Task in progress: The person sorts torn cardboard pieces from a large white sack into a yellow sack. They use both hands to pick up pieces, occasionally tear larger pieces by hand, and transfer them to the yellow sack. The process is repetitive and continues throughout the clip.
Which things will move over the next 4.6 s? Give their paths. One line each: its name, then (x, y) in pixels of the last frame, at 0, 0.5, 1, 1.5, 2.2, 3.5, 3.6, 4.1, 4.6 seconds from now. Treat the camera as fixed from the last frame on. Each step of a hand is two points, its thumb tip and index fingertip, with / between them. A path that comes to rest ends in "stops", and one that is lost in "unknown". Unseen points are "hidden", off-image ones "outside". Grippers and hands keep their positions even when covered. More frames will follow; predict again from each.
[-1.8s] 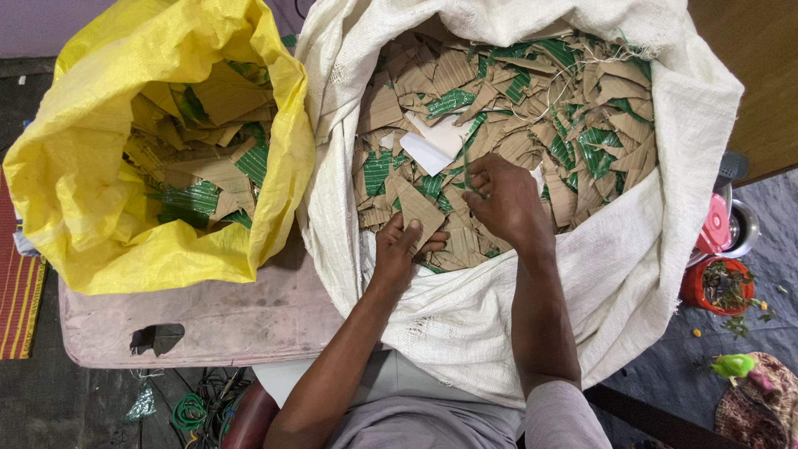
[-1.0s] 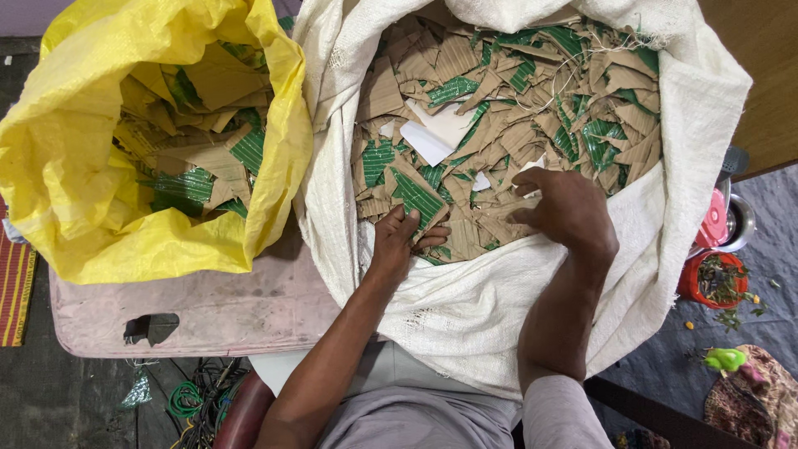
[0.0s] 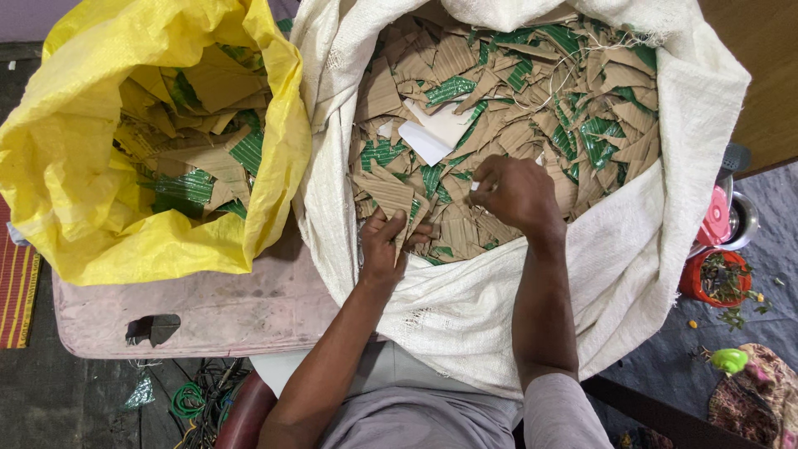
bunch of torn cardboard pieces: (394, 205) (396, 203) (410, 202) (399, 206) (413, 210) (407, 211) (405, 209) (204, 189) hidden
left hand: (402, 209)/(412, 201) (407, 211)/(415, 203) (396, 212)/(425, 208) (405, 205)/(420, 206) (394, 211)/(421, 212) (416, 215)/(420, 211) (418, 215)/(419, 208) (244, 200)/(231, 176) (217, 116)/(191, 82)
right hand: (466, 196)/(477, 177) (458, 220)/(462, 194) (426, 181)/(429, 168) (467, 234)/(469, 192) (421, 198)/(426, 189) (414, 204)/(422, 198) (421, 196)/(427, 193) (437, 180)/(444, 169) (442, 185)/(452, 171)

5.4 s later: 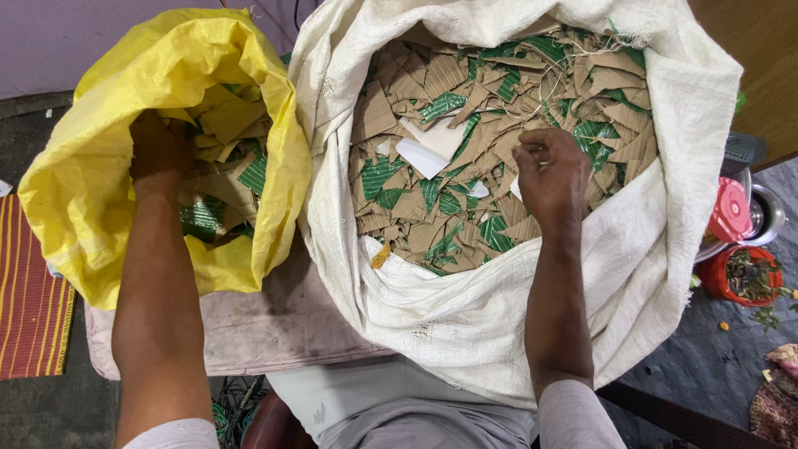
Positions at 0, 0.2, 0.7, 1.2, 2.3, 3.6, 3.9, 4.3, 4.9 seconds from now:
cream square card: (439, 137) (439, 137) (430, 136) (431, 161) (200, 171) hidden hidden hidden hidden
folded white paper: (421, 157) (421, 157) (421, 157) (421, 157) (421, 157) (407, 221) (396, 228) (400, 225) (401, 234)
left hand: (195, 130)/(167, 121) (205, 129)/(177, 111) (321, 208)/(310, 196) (404, 240)/(370, 204) (175, 182)/(176, 172) (407, 225)/(407, 214) (390, 236)/(395, 228) (388, 229)/(396, 222) (400, 233)/(404, 224)
right hand: (518, 152)/(526, 140) (490, 167)/(498, 146) (439, 165)/(449, 138) (462, 157)/(470, 149) (461, 153)/(463, 141) (420, 185)/(417, 176) (412, 189)/(425, 148) (439, 170)/(440, 157) (405, 208)/(407, 198)

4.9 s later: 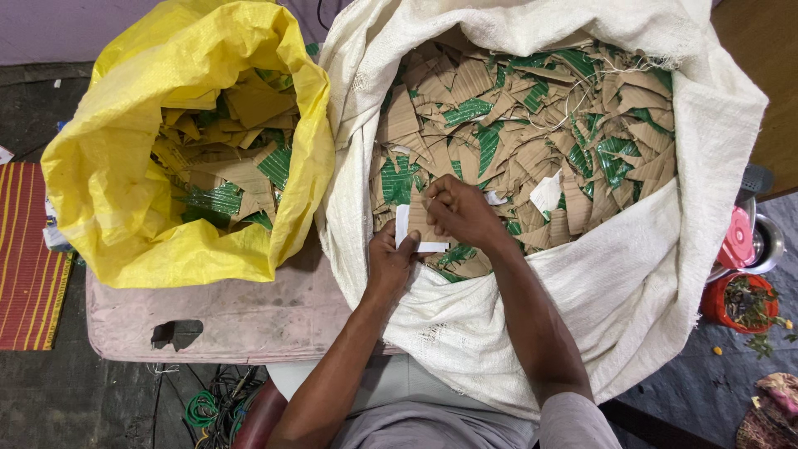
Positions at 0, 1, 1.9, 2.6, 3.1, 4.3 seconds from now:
folded white paper: (418, 231) (403, 236) (407, 241) (392, 234) (396, 237) (403, 229)
left hand: (419, 230)/(423, 222) (403, 226)/(412, 221) (408, 232)/(412, 223) (417, 232)/(413, 227) (420, 236)/(417, 225) (411, 229)/(420, 232)
right hand: (428, 205)/(430, 196) (429, 242)/(423, 230) (434, 172)/(435, 157) (413, 252)/(438, 227) (413, 209)/(427, 181) (423, 197)/(425, 198)

